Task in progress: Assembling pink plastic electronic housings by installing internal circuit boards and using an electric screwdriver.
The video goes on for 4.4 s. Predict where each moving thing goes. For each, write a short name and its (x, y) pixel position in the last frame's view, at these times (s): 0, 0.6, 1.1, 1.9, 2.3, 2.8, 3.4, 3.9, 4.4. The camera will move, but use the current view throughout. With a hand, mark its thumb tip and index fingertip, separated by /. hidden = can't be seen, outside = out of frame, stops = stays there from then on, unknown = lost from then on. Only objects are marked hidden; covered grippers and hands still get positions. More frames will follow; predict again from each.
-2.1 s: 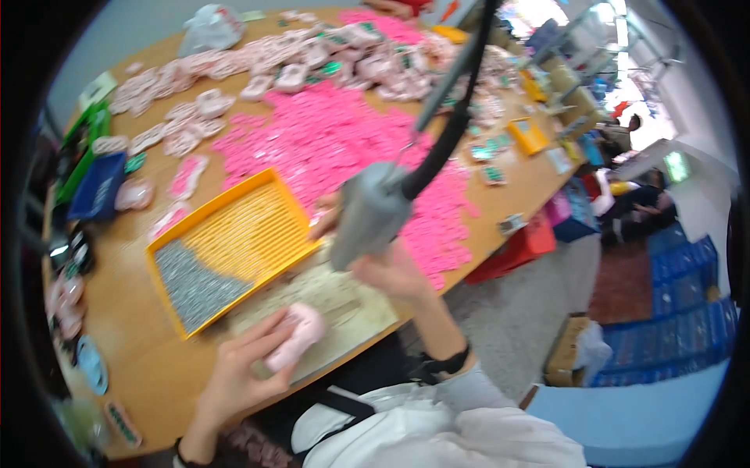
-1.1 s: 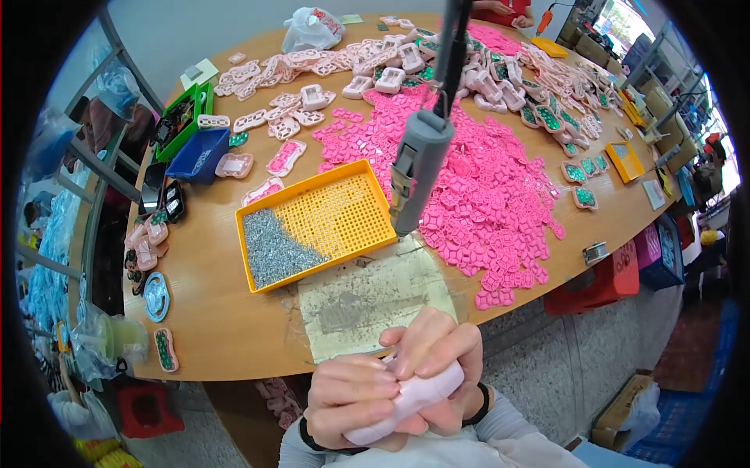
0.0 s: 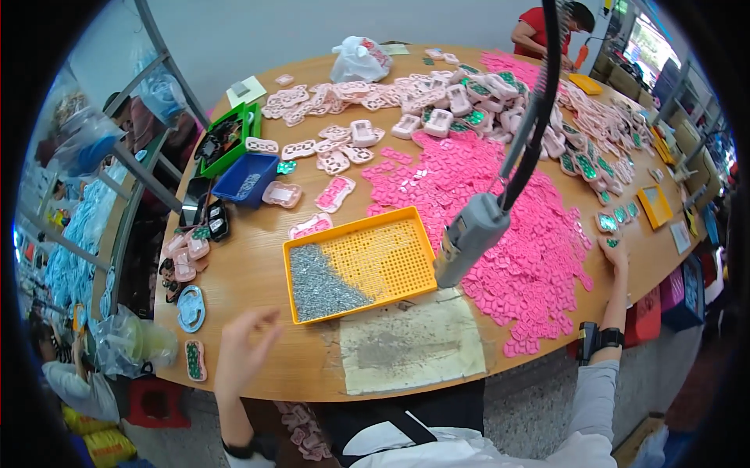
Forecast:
pink shell with green circuit board: (612, 242) (514, 307) (448, 336) (429, 339) (413, 343) (399, 336) (388, 348) (382, 357) (378, 361)
pink shell with bright pink buttons: (311, 226) (304, 228) (338, 326) (371, 336) stops
left hand: (284, 329)/(278, 309) (294, 219)/(292, 218) (314, 323)/(314, 318) (399, 382)/(397, 351) (388, 366)/(401, 348) (402, 368)/(380, 324) (401, 377)/(400, 328) (398, 382)/(400, 334) (388, 380)/(392, 334)
right hand: (602, 239)/(615, 227) (489, 347)/(525, 284) (430, 375)/(456, 315) (422, 385)/(446, 321) (434, 384)/(445, 322) (419, 369)/(423, 326) (423, 368)/(429, 342) (416, 376)/(425, 351) (421, 379)/(416, 357)

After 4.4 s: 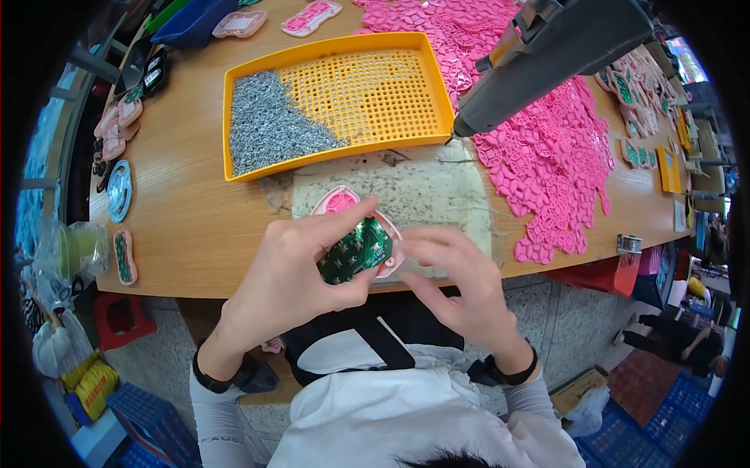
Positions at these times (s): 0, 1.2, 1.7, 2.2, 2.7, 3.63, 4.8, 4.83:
pink shell with green circuit board: (357, 249) (370, 240) (371, 231) (359, 231) (364, 239) (358, 224) (352, 262) (350, 260)
left hand: (362, 273)/(374, 199) (373, 259)/(386, 205) (367, 251)/(374, 192) (363, 207)/(375, 175) (372, 211)/(387, 181) (369, 195)/(387, 174) (362, 272)/(347, 172) (357, 293)/(343, 181)
right hand: (409, 275)/(409, 241) (422, 283)/(405, 250) (416, 276)/(394, 237) (432, 258)/(411, 226) (429, 257)/(418, 229) (429, 236)/(415, 208) (387, 285)/(360, 204) (388, 287)/(366, 204)

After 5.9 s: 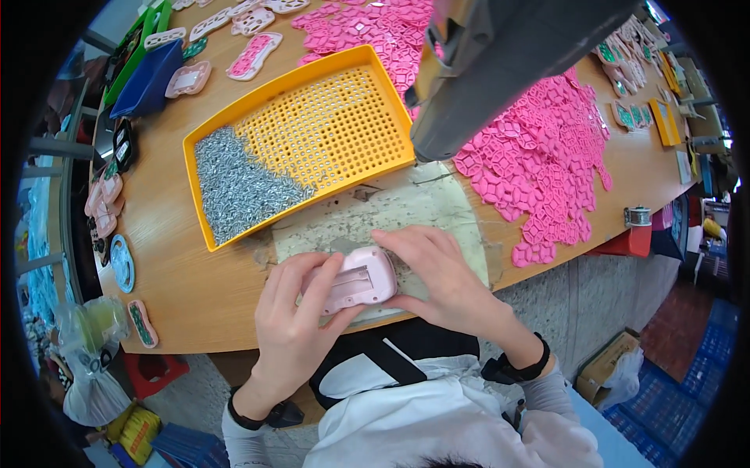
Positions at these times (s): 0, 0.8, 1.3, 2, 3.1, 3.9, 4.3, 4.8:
grey electric screwdriver: (504, 58) (504, 58) (504, 58) (504, 58) (374, 47) (333, 74) (473, 159) (435, 206)
pink shell with green circuit board: (352, 278) (355, 283) (358, 287) (385, 266) (401, 249) stops
pink shell with bright pink buttons: (354, 288) (357, 291) (359, 294) hidden (390, 241) stops
left hand: (348, 309)/(338, 260) (354, 310)/(343, 261) (343, 317)/(334, 264) (375, 310)/(415, 280) (421, 283)/(442, 236) unknown
right hand: (396, 301)/(376, 234) (391, 302)/(372, 247) (396, 300)/(375, 255) (428, 285)/(404, 241) (235, 68)/(250, 35) (192, 154)/(238, 79) (387, 171)/(392, 146) (355, 215)/(370, 203)

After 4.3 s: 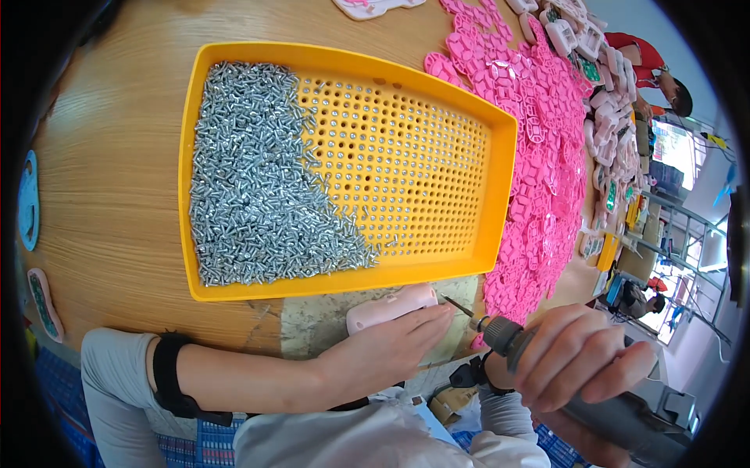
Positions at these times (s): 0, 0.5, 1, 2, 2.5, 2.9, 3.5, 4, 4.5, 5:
grey electric screwdriver: (592, 395) (553, 394) (579, 393) (613, 257) (514, 446) (447, 438) (537, 442) (609, 308) (601, 292) (610, 374)
pink shell with green circuit board: (391, 308) (388, 306) (392, 307) (394, 306) (401, 303) (399, 303) (399, 304) (388, 303) (397, 313) (407, 323)
left hand: (404, 353)/(434, 319) (399, 355)/(425, 323) (401, 355)/(431, 321) (407, 350)/(440, 312) (414, 339)/(448, 313) (418, 332)/(443, 310) (412, 349)/(444, 318) (409, 343)/(442, 310) (403, 342)/(442, 303) (364, 359)/(439, 305)
right hand: (585, 415)/(585, 390) (533, 407)/(526, 384) (574, 420)/(564, 411) (636, 408)/(590, 215) outside (417, 467)/(432, 463) outside/(522, 464) (628, 440)/(609, 271) (631, 429)/(611, 259) (634, 461)/(640, 376)

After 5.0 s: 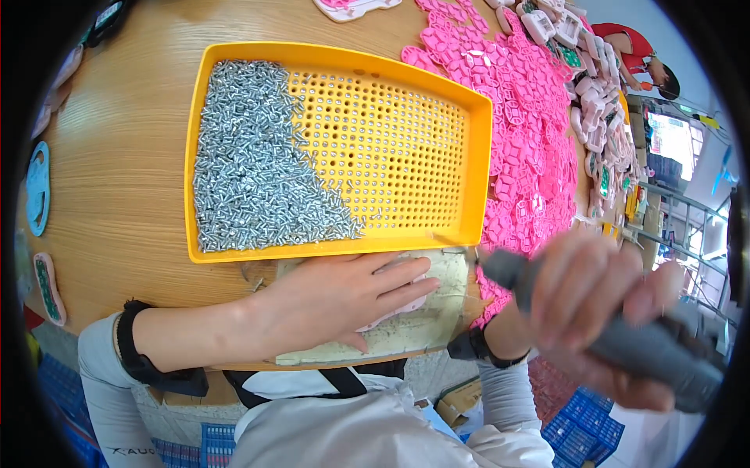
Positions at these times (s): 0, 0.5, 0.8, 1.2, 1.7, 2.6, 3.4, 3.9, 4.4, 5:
grey electric screwdriver: (604, 328) (543, 395) (510, 397) (531, 398) (576, 277) (555, 412) (446, 427) (589, 433) (657, 282) (657, 282)
pink shell with green circuit board: (398, 303) (401, 303) (399, 304) (399, 302) (399, 305) (398, 305) (399, 304) (382, 308) (360, 405) (437, 467)
pink shell with bright pink buttons: hidden hidden hidden hidden hidden hidden hidden hidden (361, 414) outside
left hand: (358, 342)/(429, 283) (363, 343)/(431, 285) (362, 343)/(432, 283) (363, 342)/(427, 282) (363, 339)/(428, 282) (367, 337)/(425, 285) (362, 337)/(432, 283) (360, 334)/(416, 293) (372, 427)/(380, 394) (443, 465)/outside
right hand: (646, 422)/(632, 313) (503, 409)/(492, 394) (475, 415)/(473, 398) (502, 410)/(488, 405) (611, 424)/(572, 249) (574, 461)/(559, 432) (435, 449)/(425, 437) (550, 445)/(519, 383) (524, 346)/(569, 278) outside/(456, 436)

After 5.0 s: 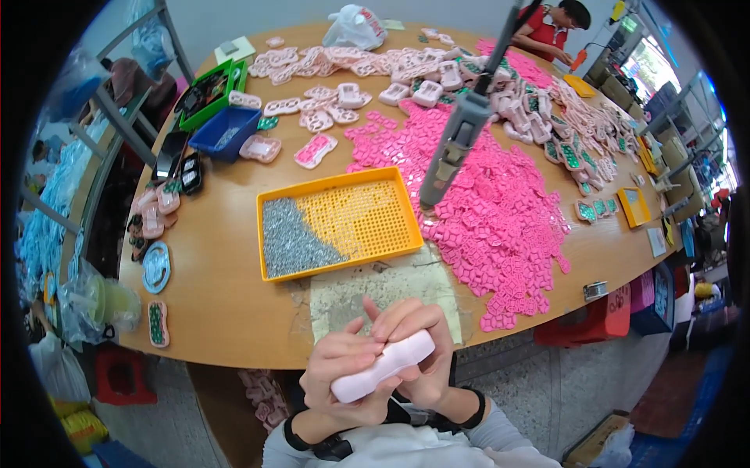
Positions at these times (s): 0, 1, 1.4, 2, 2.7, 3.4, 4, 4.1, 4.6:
pink shell with green circuit board: (586, 212) (580, 203) (586, 211) (531, 305) (459, 310) (396, 294) (377, 304) (372, 308) (375, 309)
pink shell with bright pink buttons: (315, 150) (315, 150) (305, 154) (271, 197) (388, 315) hidden hidden hidden hidden
left hand: (406, 381)/(365, 356) (228, 254)/(223, 235) (302, 168)/(294, 148) (257, 209)/(249, 169) (381, 342)/(395, 309) (378, 328)/(371, 293) (388, 332)/(375, 278) (386, 333)/(377, 281) (384, 327)/(377, 282)
right hand: (402, 380)/(391, 333) (573, 224)/(573, 198) (574, 220)/(580, 207) (490, 324)/(518, 267) (430, 343)/(460, 269) (391, 327)/(411, 271) (410, 311)/(399, 280) (406, 319)/(397, 286) (399, 320)/(389, 285)

